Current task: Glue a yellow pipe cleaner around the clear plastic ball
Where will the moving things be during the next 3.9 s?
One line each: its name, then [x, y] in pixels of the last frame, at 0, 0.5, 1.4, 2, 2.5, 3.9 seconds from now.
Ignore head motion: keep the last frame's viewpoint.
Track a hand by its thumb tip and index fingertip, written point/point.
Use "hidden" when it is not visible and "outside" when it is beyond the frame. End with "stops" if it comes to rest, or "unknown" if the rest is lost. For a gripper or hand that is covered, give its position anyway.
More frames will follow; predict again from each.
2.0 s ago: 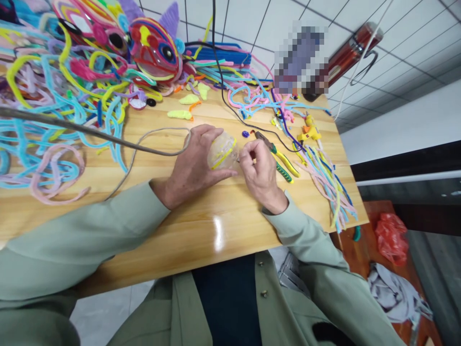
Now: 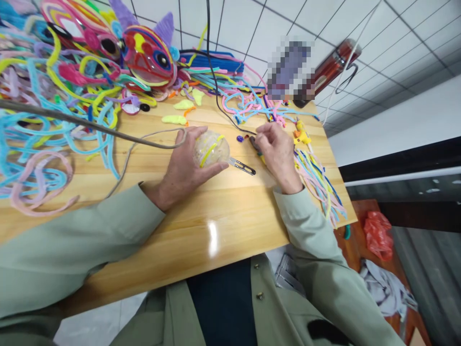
small black thread snips: [242, 166] [238, 166] [231, 163] [231, 163] [232, 165] [241, 166]
left hand: [226, 165]/[210, 129] [224, 164]/[211, 132] [231, 178]/[215, 137] [228, 171]/[219, 138] [229, 170]/[216, 138] [225, 166]/[222, 147]
right hand: [254, 134]/[253, 134] [237, 169]/[235, 167] [226, 162]/[234, 169] [228, 161]/[235, 170] [230, 160]/[235, 169] [229, 165]/[234, 166]

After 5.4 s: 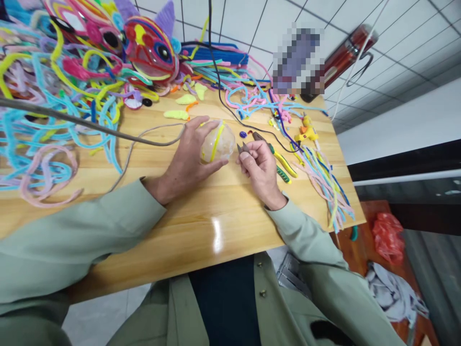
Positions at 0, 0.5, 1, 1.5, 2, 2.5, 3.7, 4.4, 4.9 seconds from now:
clear plastic ball with yellow pipe cleaner band: [218, 143] [218, 146] [218, 147] [217, 149] [216, 150] [214, 151] [215, 151] [222, 152] [224, 150]
small black thread snips: [245, 152] [243, 152] [244, 154] [237, 159] [235, 161] [236, 163] [246, 155] [241, 168] [253, 147]
left hand: [230, 167]/[218, 124] [228, 167]/[215, 125] [229, 170]/[215, 124] [231, 169]/[215, 127] [230, 165]/[217, 133] [228, 163]/[214, 133] [230, 166]/[215, 133] [225, 161]/[220, 158] [233, 179]/[232, 159]
right hand: [240, 150]/[244, 154] [235, 151]/[242, 159] [235, 152]/[245, 161] [229, 157]/[239, 167] [228, 161]/[237, 168] [227, 159]/[235, 168] [239, 147]/[246, 163] [227, 166]/[236, 172] [251, 144]/[253, 155]

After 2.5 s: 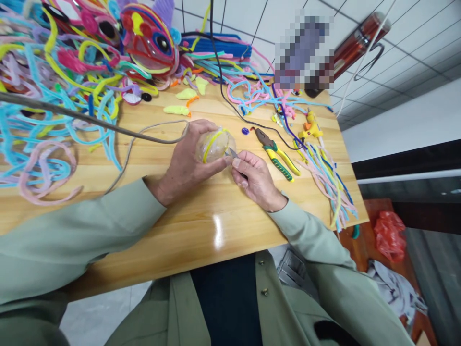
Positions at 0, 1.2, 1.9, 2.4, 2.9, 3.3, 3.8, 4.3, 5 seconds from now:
clear plastic ball with yellow pipe cleaner band: [215, 148] [217, 148] [224, 149] [226, 147] [220, 143] [220, 147] [219, 149] [220, 151] [220, 154]
small black thread snips: [238, 161] [248, 152] [243, 165] [256, 144] [246, 151] [245, 152] [238, 158] stops
left hand: [230, 161]/[215, 129] [231, 163]/[216, 129] [227, 159]/[222, 155] [235, 177]/[234, 156] [233, 171]/[219, 129] [229, 164]/[221, 128] [234, 171]/[221, 131] [234, 168]/[225, 131] [232, 164]/[226, 135]
right hand: [229, 157]/[237, 165] [241, 144]/[248, 160] [229, 164]/[238, 170] [253, 141]/[255, 152] [239, 145]/[247, 158] [237, 151]/[246, 161] [231, 158]/[242, 167] stops

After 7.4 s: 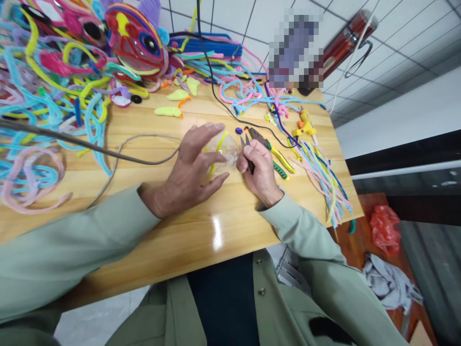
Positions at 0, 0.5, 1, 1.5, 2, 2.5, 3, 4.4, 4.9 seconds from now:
clear plastic ball with yellow pipe cleaner band: [220, 152] [214, 149] stops
small black thread snips: [247, 150] [240, 154] [230, 158] stops
left hand: [228, 180]/[227, 169] [224, 167]/[214, 126] [226, 167]/[214, 130] [222, 163]/[212, 130] [224, 164]/[211, 132] [221, 162]/[214, 128] [221, 165]/[217, 132] [226, 167]/[214, 131] [226, 164]/[215, 133]
right hand: [241, 142]/[250, 157] [232, 151]/[242, 161] [225, 157]/[234, 166] [225, 157]/[232, 167] [225, 155]/[231, 169] [224, 156]/[234, 167] [225, 160]/[235, 168] [223, 157]/[232, 168] [224, 153]/[231, 168]

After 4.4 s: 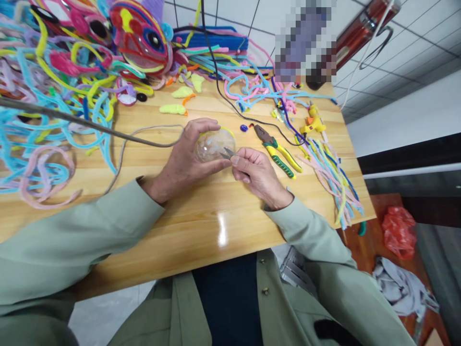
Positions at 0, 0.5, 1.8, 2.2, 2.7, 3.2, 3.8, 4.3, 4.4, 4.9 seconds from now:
clear plastic ball with yellow pipe cleaner band: [215, 147] [216, 149] [214, 151] [215, 152] [217, 149] [219, 151] [219, 138] [217, 145] stops
small black thread snips: [232, 157] [234, 158] [234, 160] [236, 159] [240, 158] [239, 161] [235, 157] [246, 149] [242, 151] [235, 156]
left hand: [230, 166]/[218, 128] [230, 162]/[220, 130] [229, 164]/[219, 133] [231, 167]/[219, 132] [226, 161]/[224, 149] [195, 124]/[197, 141] [221, 146]/[214, 117] [230, 164]/[214, 123] [229, 167]/[210, 126] [230, 167]/[216, 125]
right hand: [227, 155]/[237, 166] [228, 151]/[235, 166] [227, 155]/[235, 167] [230, 150]/[239, 166] [231, 157]/[240, 166] [227, 159]/[237, 168] [227, 155]/[238, 166] [239, 143]/[249, 160] [235, 146]/[246, 162] [229, 155]/[240, 166]

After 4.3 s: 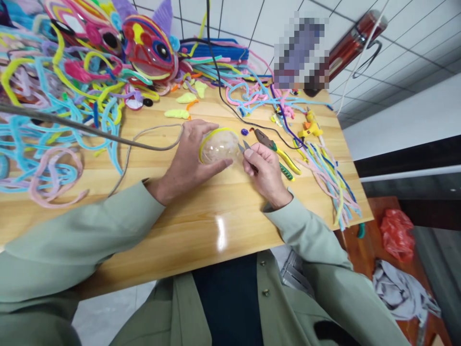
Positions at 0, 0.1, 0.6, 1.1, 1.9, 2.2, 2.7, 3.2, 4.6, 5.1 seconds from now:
small black thread snips: [247, 152] [244, 154] [236, 158] stops
left hand: [232, 166]/[217, 127] [231, 168]/[213, 130] [231, 169]/[219, 129] [233, 175]/[224, 129] [230, 171]/[219, 133] [229, 170]/[218, 134] [232, 173]/[220, 131] [232, 169]/[225, 131] [230, 171]/[228, 131] [233, 170]/[228, 136]
right hand: [241, 146]/[250, 162] [237, 149]/[247, 164] [231, 157]/[242, 168] [230, 160]/[240, 171] [229, 159]/[236, 170] [229, 158]/[237, 172] [229, 156]/[239, 169] stops

